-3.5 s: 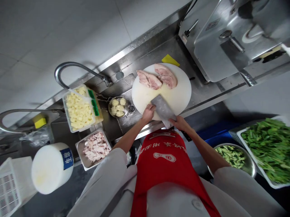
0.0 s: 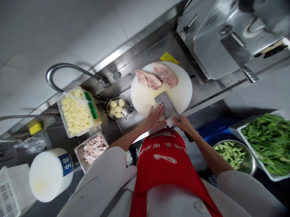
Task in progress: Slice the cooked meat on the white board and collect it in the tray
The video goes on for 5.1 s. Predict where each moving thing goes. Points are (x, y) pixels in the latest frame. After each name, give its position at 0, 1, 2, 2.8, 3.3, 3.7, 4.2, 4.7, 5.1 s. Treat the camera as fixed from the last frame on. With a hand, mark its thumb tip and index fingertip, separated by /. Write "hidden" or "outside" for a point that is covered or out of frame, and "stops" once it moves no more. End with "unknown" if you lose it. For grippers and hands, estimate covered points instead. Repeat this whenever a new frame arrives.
steel cleaver: (168, 108) (168, 113) (138, 114) (180, 100) (179, 96) (180, 97) (180, 95) stops
long piece of cooked pork: (148, 80) (148, 80) (148, 80) (147, 83) (143, 89) (148, 103) (148, 95) (155, 102) (155, 102)
left hand: (165, 119)/(165, 107) (160, 110)/(158, 101) (92, 141)/(93, 137) (147, 80)/(138, 79) (142, 88)/(136, 90) (146, 103)/(143, 104) (143, 99)/(138, 96) (155, 117)/(153, 106) (158, 104)/(150, 96)
right hand: (173, 118)/(176, 120) (171, 124)/(173, 127) (148, 124)/(153, 120) (192, 108)/(193, 107) (190, 103)/(192, 104) stops

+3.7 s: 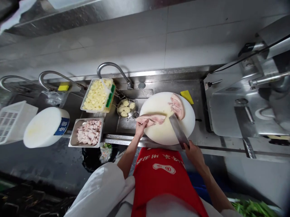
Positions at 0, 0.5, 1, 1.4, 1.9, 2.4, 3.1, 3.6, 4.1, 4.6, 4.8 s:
steel cleaver: (179, 131) (180, 130) (180, 130) (180, 130) (182, 125) (167, 119) (155, 120) (167, 126) (166, 122) (155, 123) (153, 119)
long piece of cooked pork: (151, 120) (155, 114) (157, 122) (158, 122) (161, 126) (161, 132) (158, 132) (153, 122) stops
dark chunk of cooked pork: hidden hidden hidden hidden hidden hidden (167, 123) (176, 123) (174, 124) stops
left hand: (149, 120)/(147, 119) (150, 115)/(148, 111) (150, 134)/(154, 125) (158, 125)/(156, 116) (157, 133)/(158, 126) (156, 137)/(157, 134) (159, 137)/(158, 129) (153, 127)/(153, 119) (150, 124)/(150, 123) (153, 123)/(154, 123) (152, 122)/(153, 122)
right hand: (185, 144)/(187, 145) (185, 143)/(187, 144) (185, 143)/(187, 144) (185, 142)/(187, 143) (186, 141)/(188, 142) (174, 134)/(176, 134) (164, 135)/(164, 134) (173, 138)/(175, 138) (173, 138)/(176, 137) (168, 139)/(168, 134) (165, 132)/(165, 132)

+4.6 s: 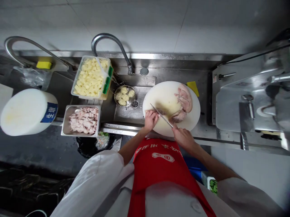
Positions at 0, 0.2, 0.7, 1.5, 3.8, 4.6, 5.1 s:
steel cleaver: (161, 115) (159, 111) (153, 106) (170, 130) (173, 126) stops
long piece of cooked pork: (156, 114) (156, 113) (154, 113) (152, 119) (165, 103) (159, 105) (158, 114)
small oval piece of cooked pork: hidden hidden hidden (162, 113) (166, 89) (164, 91) (164, 91)
left hand: (158, 115)/(159, 114) (158, 114)/(158, 114) (158, 115)/(158, 113) (155, 122)/(153, 115) (168, 93)/(167, 88) (161, 109)/(159, 100) (159, 121)/(155, 107)
right hand: (174, 132)/(174, 127) (172, 126)/(172, 125) (163, 117)/(163, 116) (180, 146)/(181, 146) (181, 143)/(180, 143) (180, 141)/(180, 142) (179, 140)/(180, 140)

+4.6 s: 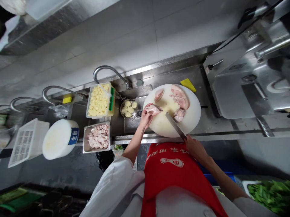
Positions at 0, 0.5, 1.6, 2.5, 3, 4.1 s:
steel cleaver: (175, 125) (175, 125) (175, 124) (166, 122) (164, 124) (168, 128)
long piece of cooked pork: (153, 109) (148, 116) (144, 114) (161, 123) stops
left hand: (154, 111)/(151, 105) (149, 122)/(145, 111) (138, 114)/(146, 110) (164, 126)/(164, 126) stops
right hand: (185, 140)/(186, 141) (184, 138)/(186, 139) (184, 138)/(186, 139) (177, 135)/(177, 135) (181, 139)/(178, 137) (184, 144)/(182, 143)

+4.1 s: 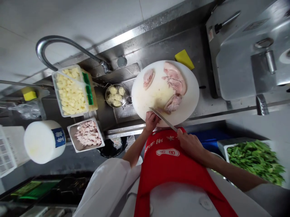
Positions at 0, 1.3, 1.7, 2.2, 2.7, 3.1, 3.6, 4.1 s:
steel cleaver: (163, 119) (152, 109) (157, 114) (159, 115) (163, 120) (163, 121) (161, 119) (152, 104)
right hand: (182, 136)/(179, 134) (171, 126)/(169, 124) (177, 132)/(174, 130) (175, 131)/(173, 129) (180, 136)/(177, 134) (179, 135)/(176, 134) (182, 138)/(179, 137) (167, 120)/(165, 117)

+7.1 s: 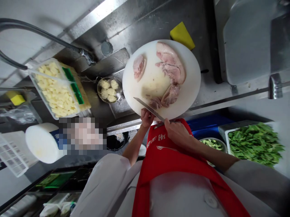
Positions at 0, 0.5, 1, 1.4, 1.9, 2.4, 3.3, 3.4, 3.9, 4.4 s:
steel cleaver: (149, 108) (140, 97) (148, 108) (143, 102) (155, 114) (150, 111) (148, 109) (152, 112) (143, 101) (157, 118)
right hand: (173, 128)/(170, 127) (158, 114)/(157, 111) (172, 127)/(168, 125) (161, 117)/(160, 116) (175, 131)/(172, 129) (175, 130)/(171, 128) (172, 127)/(169, 126) (175, 130)/(171, 129) (162, 116)/(161, 114) (175, 132)/(172, 131)

